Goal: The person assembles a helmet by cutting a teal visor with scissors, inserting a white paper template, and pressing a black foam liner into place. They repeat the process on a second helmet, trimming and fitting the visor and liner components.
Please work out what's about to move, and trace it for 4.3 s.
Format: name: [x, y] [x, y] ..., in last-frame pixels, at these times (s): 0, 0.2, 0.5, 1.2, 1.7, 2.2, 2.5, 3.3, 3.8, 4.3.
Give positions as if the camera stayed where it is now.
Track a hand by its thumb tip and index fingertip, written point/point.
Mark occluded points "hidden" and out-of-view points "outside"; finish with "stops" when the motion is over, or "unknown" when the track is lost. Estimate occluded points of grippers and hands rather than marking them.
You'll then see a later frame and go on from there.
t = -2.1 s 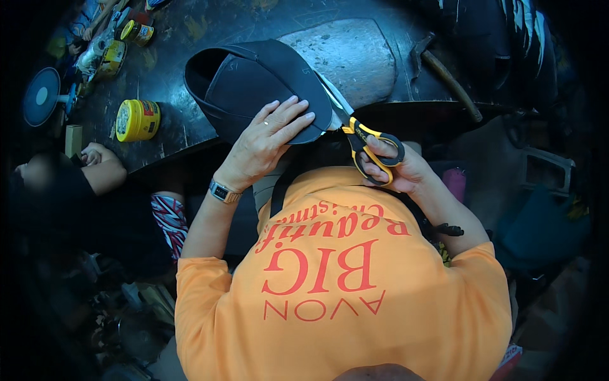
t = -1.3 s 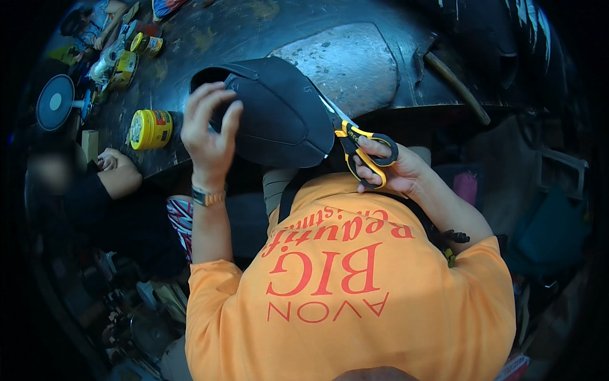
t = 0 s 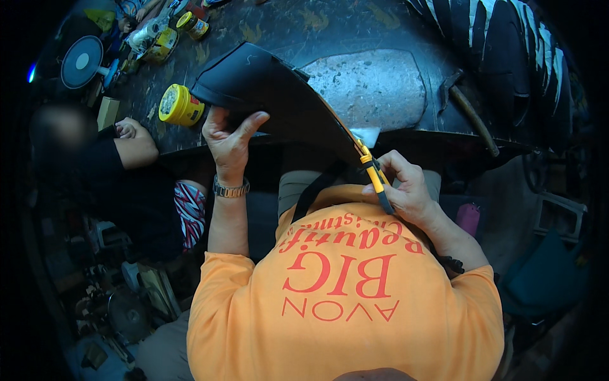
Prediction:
yellow and black scissors: [365, 157] [368, 151] [372, 148] [375, 147] [424, 119] [504, 95] [521, 98] [416, 86] [387, 79] [395, 122]
black shoe upper: [271, 95] [275, 95] [290, 97] [300, 104] [281, 52] [226, 54] stops
black shoe upper with white lining: [504, 69] [504, 69] [504, 69] [504, 69] [504, 69] [504, 69] [496, 81] [334, 100] [322, 105] [327, 116]
left hand: [267, 118]/[243, 90] [269, 119]/[247, 91] [285, 118]/[268, 85] [299, 127]/[287, 95] [239, 35]/[241, 21] [290, 50]/[288, 25] [313, 82]/[312, 70] [286, 76]/[277, 66] [286, 152]/[302, 143] [279, 87]/[288, 82]
right hand: [363, 191]/[379, 176] [365, 188]/[379, 172] [370, 192]/[370, 164] [369, 187]/[382, 172] [407, 155]/[423, 145] [509, 121]/[517, 107] [525, 129]/[535, 111] [401, 114]/[414, 101] [385, 112]/[398, 104] [400, 153]/[406, 139]

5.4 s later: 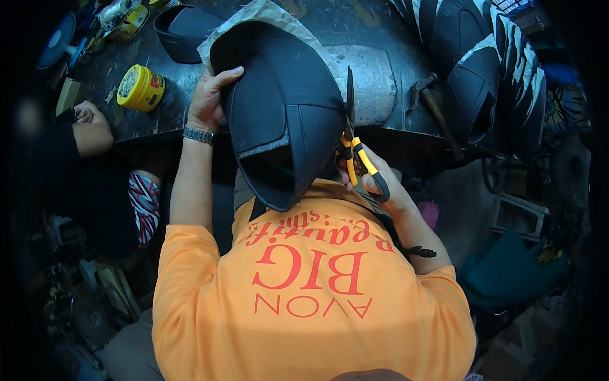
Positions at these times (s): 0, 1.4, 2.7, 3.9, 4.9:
black shoe upper with white lining: [281, 112] [286, 109] [282, 110] [289, 122] [289, 133]
left hand: [233, 70]/[236, 55] [239, 67]/[239, 47] [244, 64]/[248, 46] [271, 73]/[275, 51] [288, 95]/[298, 70]
right hand: [361, 179]/[340, 157] [364, 174]/[348, 161] [367, 174]/[344, 162] [370, 165]/[353, 161] [379, 176]/[358, 168]

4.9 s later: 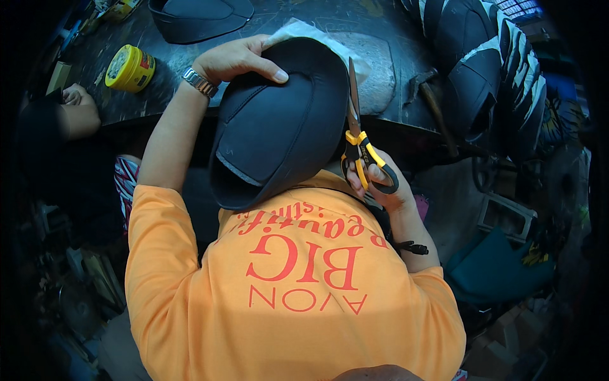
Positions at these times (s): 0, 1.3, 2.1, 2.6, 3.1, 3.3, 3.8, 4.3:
yellow and black scissors: [357, 139] [373, 157] [364, 144] [354, 133] [350, 140] [344, 125] [343, 129] [351, 131]
black shoe upper with white lining: [283, 119] [272, 140] [276, 70] [271, 70] [266, 70] [264, 71] [266, 71] [272, 49]
left hand: [284, 79]/[296, 54] [303, 121]/[308, 117] [321, 114]/[355, 89] [293, 115]/[331, 96] [296, 113]/[324, 93] [291, 117]/[320, 97] [291, 125]/[298, 89] [242, 58]/[240, 39]
right hand: [375, 168]/[352, 159] [387, 181]/[374, 170] [376, 159]/[360, 168] [379, 143]/[351, 161] [368, 151]/[352, 170] [364, 134]/[344, 149] [359, 140]/[348, 153] [343, 167]/[352, 147]

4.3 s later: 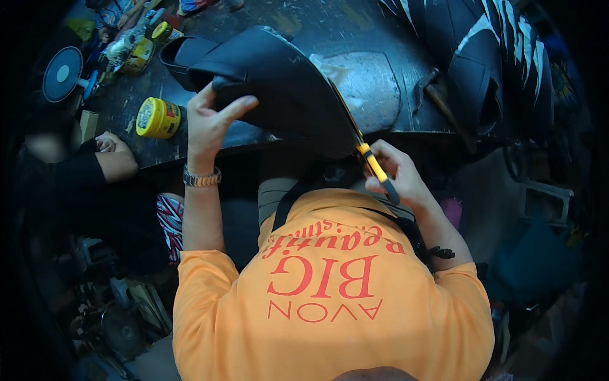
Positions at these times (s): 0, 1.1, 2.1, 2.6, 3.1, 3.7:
black shoe upper with white lining: [276, 88] [245, 90] [244, 103] [246, 106] [253, 108] [245, 111]
left hand: [252, 101]/[246, 84] [238, 123]/[222, 106] [245, 139]/[231, 112] [251, 138]/[235, 111] [258, 143]/[245, 115] [267, 140]/[253, 116]
right hand: [360, 185]/[368, 164] [375, 181]/[386, 158] [374, 181]/[385, 147] [376, 180]/[382, 152] [372, 176]/[379, 149] [365, 181]/[379, 150]

